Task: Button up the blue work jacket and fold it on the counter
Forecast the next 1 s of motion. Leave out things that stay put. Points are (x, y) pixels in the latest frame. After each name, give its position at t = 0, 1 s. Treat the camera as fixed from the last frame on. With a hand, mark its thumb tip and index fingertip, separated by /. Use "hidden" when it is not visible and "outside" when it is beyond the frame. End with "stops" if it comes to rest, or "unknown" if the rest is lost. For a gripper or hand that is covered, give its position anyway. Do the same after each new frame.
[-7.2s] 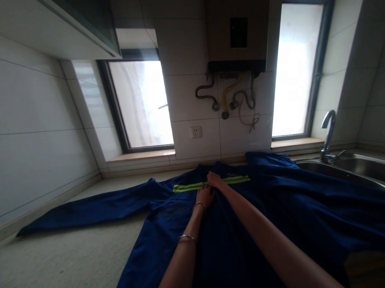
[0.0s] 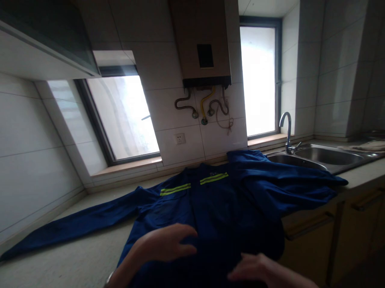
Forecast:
blue work jacket with yellow stripes: (202, 221) (199, 212)
left hand: (189, 250)/(197, 237) (178, 195)/(174, 189)
right hand: outside/(231, 270) (214, 176)/(215, 176)

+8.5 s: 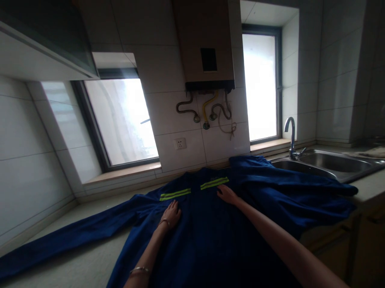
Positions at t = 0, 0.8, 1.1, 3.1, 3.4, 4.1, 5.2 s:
right hand: (218, 192)/(217, 188) (216, 193)/(218, 191) (219, 194)/(219, 192) (223, 191)/(220, 190) (224, 191)/(221, 188) (219, 215)/(209, 209) (224, 224)/(217, 225)

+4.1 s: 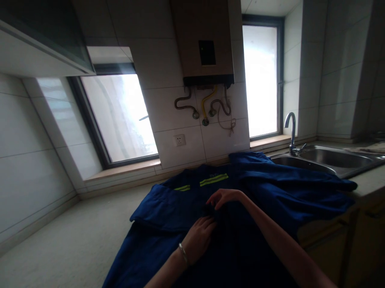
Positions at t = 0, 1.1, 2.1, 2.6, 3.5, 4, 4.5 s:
left hand: (208, 236)/(221, 225) (205, 244)/(222, 235) (206, 244)/(220, 222) (209, 243)/(221, 222) unknown
right hand: (217, 210)/(207, 204) (222, 218)/(215, 219) (225, 224)/(220, 227) (223, 226)/(221, 226) (234, 213)/(222, 210) (230, 221)/(218, 218) (230, 221)/(217, 216)

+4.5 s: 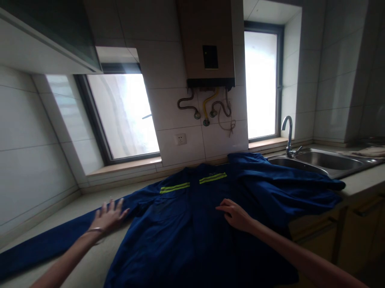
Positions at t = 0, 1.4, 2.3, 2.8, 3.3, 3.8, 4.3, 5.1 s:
left hand: (126, 208)/(122, 199) (168, 216)/(170, 207) (180, 211)/(180, 210) (174, 247)/(179, 237) (188, 216)/(193, 214) (192, 217)/(193, 219) (193, 221)/(196, 223) (195, 222)/(197, 221)
right hand: (228, 214)/(215, 209) (279, 127)/(280, 119) (207, 250)/(196, 245) (202, 253)/(192, 244) (198, 247)/(193, 236) (204, 229)/(198, 225) (208, 228)/(200, 223) (205, 222)/(200, 213)

